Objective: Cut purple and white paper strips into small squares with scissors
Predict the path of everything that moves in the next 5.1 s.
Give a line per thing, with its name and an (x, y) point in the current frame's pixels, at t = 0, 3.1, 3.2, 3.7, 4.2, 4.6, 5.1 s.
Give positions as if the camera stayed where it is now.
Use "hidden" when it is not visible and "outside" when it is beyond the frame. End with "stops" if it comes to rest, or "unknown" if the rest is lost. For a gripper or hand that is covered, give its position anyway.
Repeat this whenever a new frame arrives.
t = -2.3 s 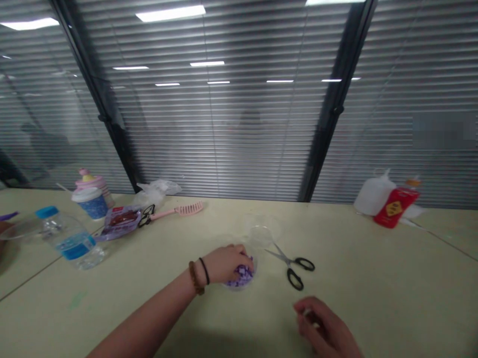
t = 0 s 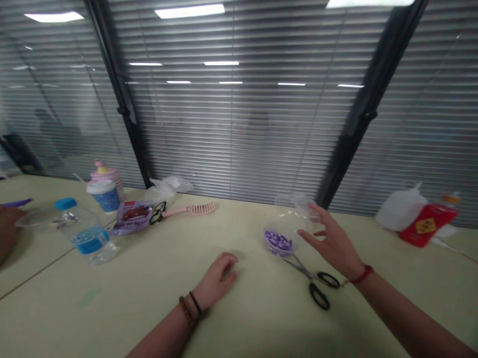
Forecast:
clear plastic bowl: (296, 213) (250, 292) stops
shallow clear plastic container: (38, 218) hidden hidden hidden (56, 244) stops
white paper strip: hidden (198, 252) (198, 252) (198, 252) (196, 249) (211, 262) (241, 288)

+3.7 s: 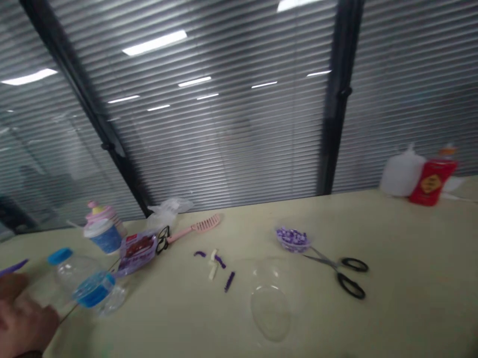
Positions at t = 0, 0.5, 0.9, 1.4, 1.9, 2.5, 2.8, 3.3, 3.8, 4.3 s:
white paper strip: (213, 271) (210, 268) (229, 278) (268, 300) (273, 288) (261, 291) (271, 332) (244, 344) outside outside

